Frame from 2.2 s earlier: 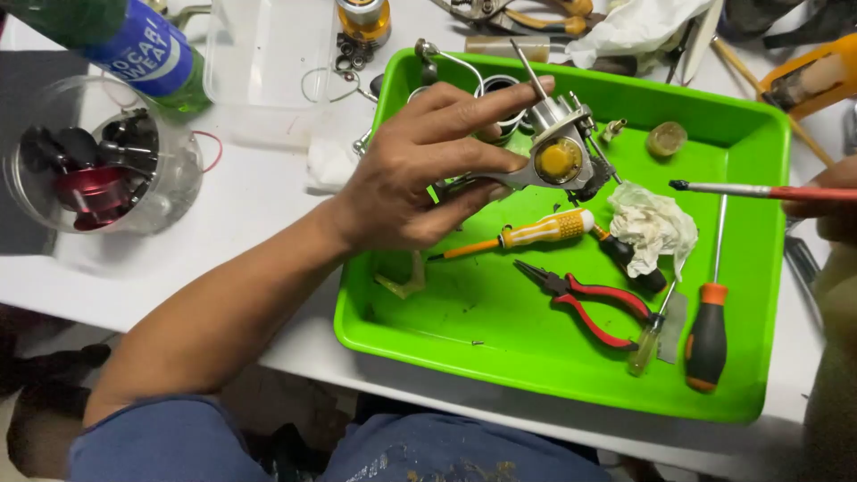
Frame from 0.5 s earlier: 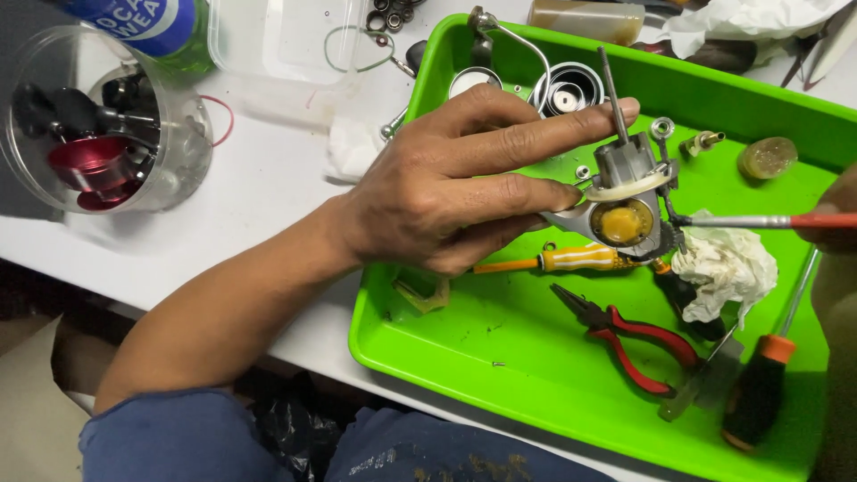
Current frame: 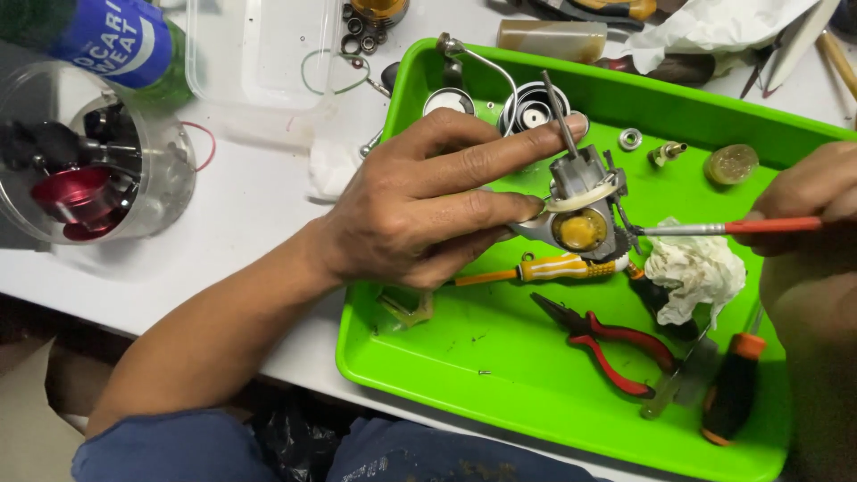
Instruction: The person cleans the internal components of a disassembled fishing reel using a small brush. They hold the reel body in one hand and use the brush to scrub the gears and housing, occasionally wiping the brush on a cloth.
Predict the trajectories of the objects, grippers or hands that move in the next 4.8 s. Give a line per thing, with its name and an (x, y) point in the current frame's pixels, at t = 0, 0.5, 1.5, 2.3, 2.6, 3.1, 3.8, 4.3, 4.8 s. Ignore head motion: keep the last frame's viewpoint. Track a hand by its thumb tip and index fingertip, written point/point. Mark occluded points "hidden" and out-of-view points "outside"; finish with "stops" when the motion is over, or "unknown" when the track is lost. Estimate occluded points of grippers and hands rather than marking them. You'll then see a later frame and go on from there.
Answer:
silver fishing reel body: (581, 218) (579, 189) (577, 186) (581, 204) (592, 220) (564, 211) (565, 260) (563, 279) (564, 280)
small red-handled brush: (763, 226) (754, 190) (796, 165) (855, 248) outside outside (784, 432) outside outside
left hand: (505, 206)/(527, 209) (513, 193)/(528, 187) (511, 197)/(524, 194) (520, 227)/(530, 219) (533, 231)/(542, 229) (498, 261)/(514, 249) (471, 307)/(508, 287) (468, 320)/(509, 295) (469, 319)/(511, 296)
right hand: (845, 252)/(775, 232) outside/(812, 181) outside/(819, 161) outside outside outside outside/(806, 422) outside/(743, 473) outside

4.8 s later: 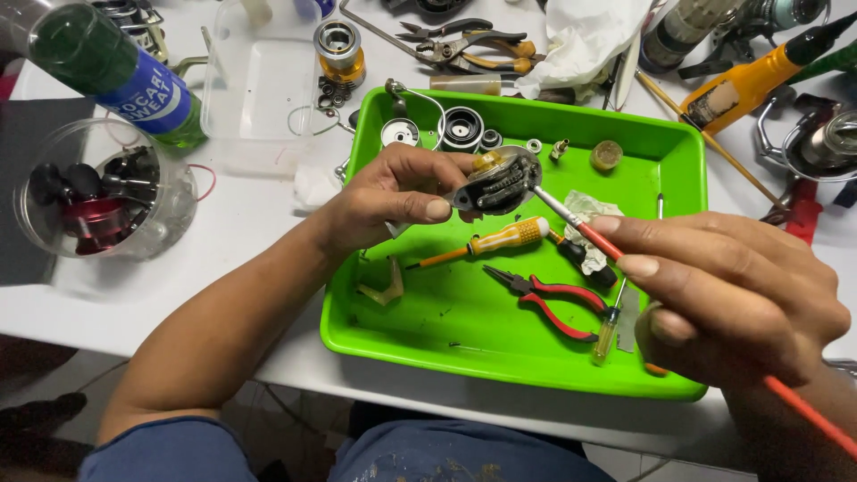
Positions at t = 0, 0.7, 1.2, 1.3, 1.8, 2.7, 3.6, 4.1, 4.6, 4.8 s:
silver fishing reel body: (499, 181) (501, 198) (498, 202) (499, 203) (503, 208) (518, 216) (540, 247) (537, 243) (532, 249) (538, 239)
small red-handled brush: (649, 280) (663, 261) (661, 286) (666, 274) (675, 254) (723, 227) (774, 188) (659, 205) (595, 227) (594, 221)
left hand: (441, 215)/(470, 211) (442, 227)/(473, 224) (441, 228)/(471, 223) (443, 229)/(473, 224) (443, 233)/(474, 225) (472, 240)/(490, 227) (492, 256)/(514, 226) (494, 240)/(503, 216) (479, 226)/(490, 212) (493, 227)/(494, 206)
right hand: (665, 323)/(644, 261) (701, 282)/(652, 248) (681, 272)/(631, 262) (683, 266)/(632, 263) (722, 257)/(674, 240) (843, 220)/(748, 231) outside/(790, 197) (629, 229)/(607, 202) (526, 283)/(544, 224) (521, 274)/(543, 214)

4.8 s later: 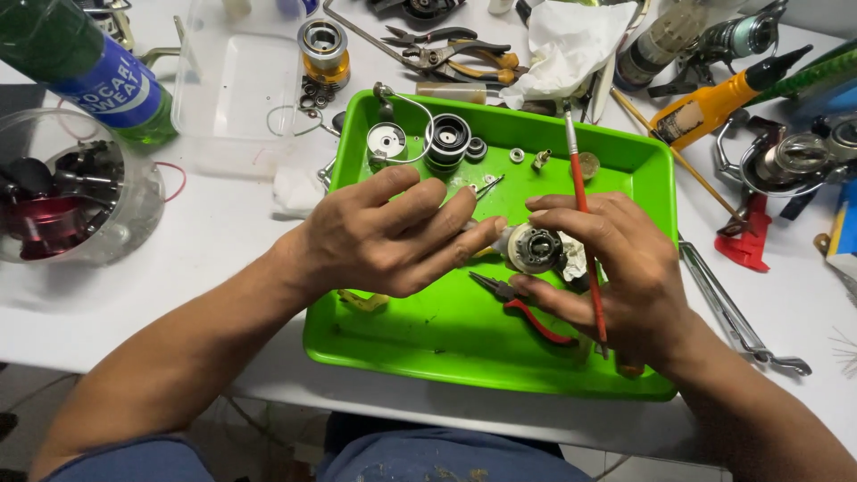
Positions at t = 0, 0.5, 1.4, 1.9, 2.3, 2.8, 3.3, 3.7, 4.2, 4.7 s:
silver fishing reel body: (533, 248) (535, 240) (548, 207) (523, 201) (525, 209) (526, 208) (525, 206) (526, 210) stops
small red-handled brush: (585, 230) (590, 223) (613, 211) (593, 214) (600, 213) (628, 212) (752, 152) (778, 180) (754, 214) (754, 212)
left hand: (491, 236)/(493, 215) (480, 218)/(483, 166) (553, 234)/(547, 174) (525, 221)/(522, 182) (526, 238)/(526, 190) (516, 192)/(523, 183) (511, 186)/(512, 183) (514, 189)/(512, 190) (518, 192)/(513, 197) (519, 196)/(515, 200)
right hand: (513, 282)/(537, 223) (512, 263)/(549, 217) (538, 231)/(577, 197) (543, 249)/(551, 192) (552, 237)/(556, 192) (596, 255)/(595, 160) (720, 187)/(697, 120) (710, 186)/(839, 122) (655, 216)/(685, 194) (659, 215)/(688, 195)

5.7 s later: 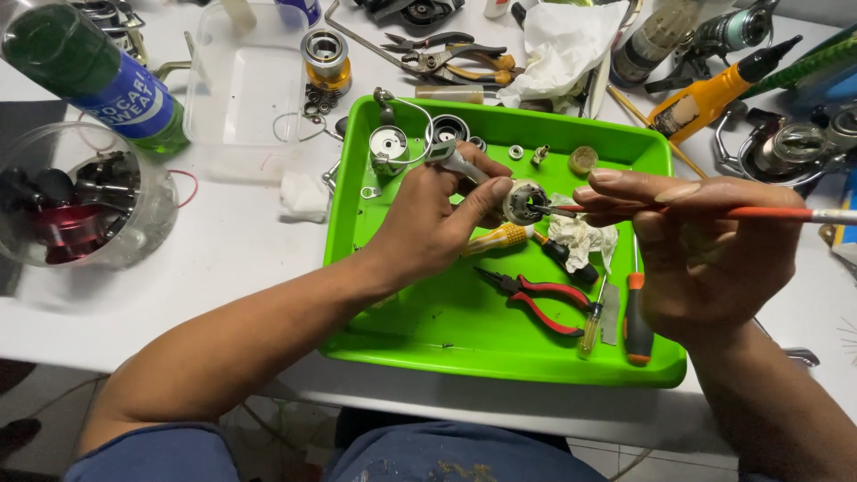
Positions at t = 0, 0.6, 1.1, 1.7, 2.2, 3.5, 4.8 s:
small red-handled brush: (723, 213) (727, 220) (729, 228) (726, 230) (723, 234) (737, 193) (695, 257)
right hand: (651, 210)/(678, 197) (662, 214)/(696, 197) (662, 220)/(704, 206) (648, 221)/(669, 207) (649, 222)/(683, 209) (749, 193)/(690, 181) (643, 239)/(611, 235)

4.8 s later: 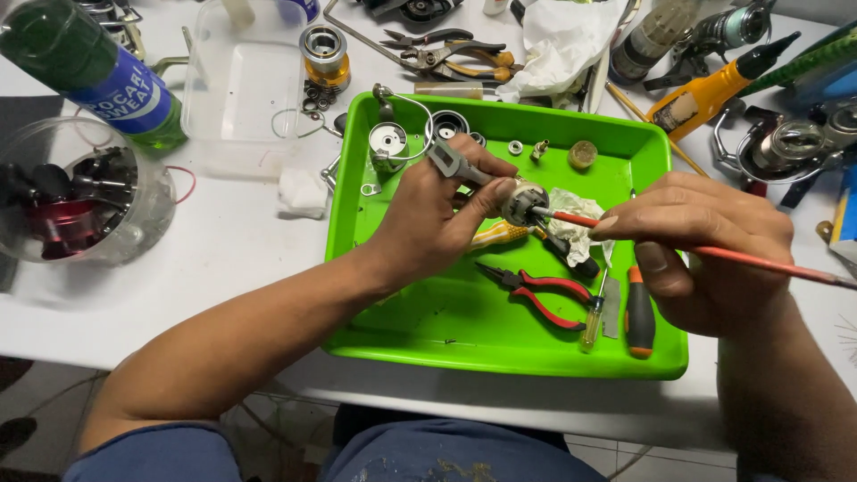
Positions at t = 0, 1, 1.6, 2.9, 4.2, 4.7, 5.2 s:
small red-handled brush: (696, 249) (691, 234) (682, 274) (676, 290) (649, 269) (704, 217) (684, 257)
left hand: (507, 185)/(506, 178) (513, 197)/(509, 188) (506, 184)/(506, 185) (510, 194)/(506, 189) (509, 195)/(506, 186) (495, 165)/(495, 178) (499, 174)/(493, 190)
right hand: (644, 231)/(612, 228) (629, 226)/(620, 215) (628, 254)/(609, 236) (623, 278)/(608, 251) (594, 255)/(584, 240) (705, 213)/(664, 201) (649, 242)/(627, 228)

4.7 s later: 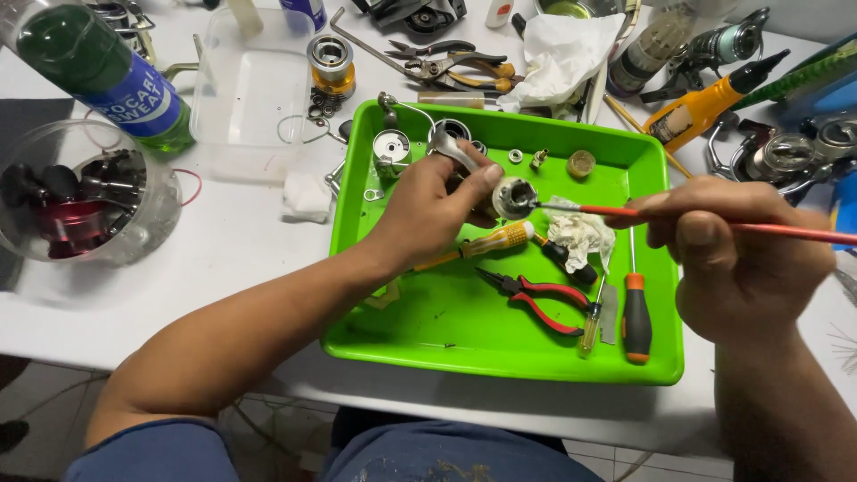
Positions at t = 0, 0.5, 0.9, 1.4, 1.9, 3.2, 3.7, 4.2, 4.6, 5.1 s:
silver fishing reel body: (512, 198) (511, 205) (512, 209) (513, 213) (515, 213) (516, 216) (506, 224) (513, 239) (512, 238) (508, 229)
small red-handled brush: (696, 222) (678, 260) (650, 248) (656, 257) (753, 225) (708, 250) (616, 183) (634, 184) (710, 227) (656, 220)
left hand: (496, 171)/(496, 184) (500, 180)/(494, 196) (502, 183)/(495, 199) (502, 186)/(496, 203) (503, 185)/(501, 196) (506, 185)/(508, 192) (498, 194)/(517, 185) (500, 213)/(524, 184) (496, 210)/(520, 181) (490, 203)/(513, 171)
right hand: (698, 218)/(659, 207) (645, 245)/(624, 232) (604, 238)/(586, 224) (606, 245)/(589, 227) (813, 279)/(764, 221) (768, 278)/(714, 245) (570, 238)/(578, 175) (588, 249)/(603, 182) (771, 236)/(702, 219) (619, 227)/(589, 198)

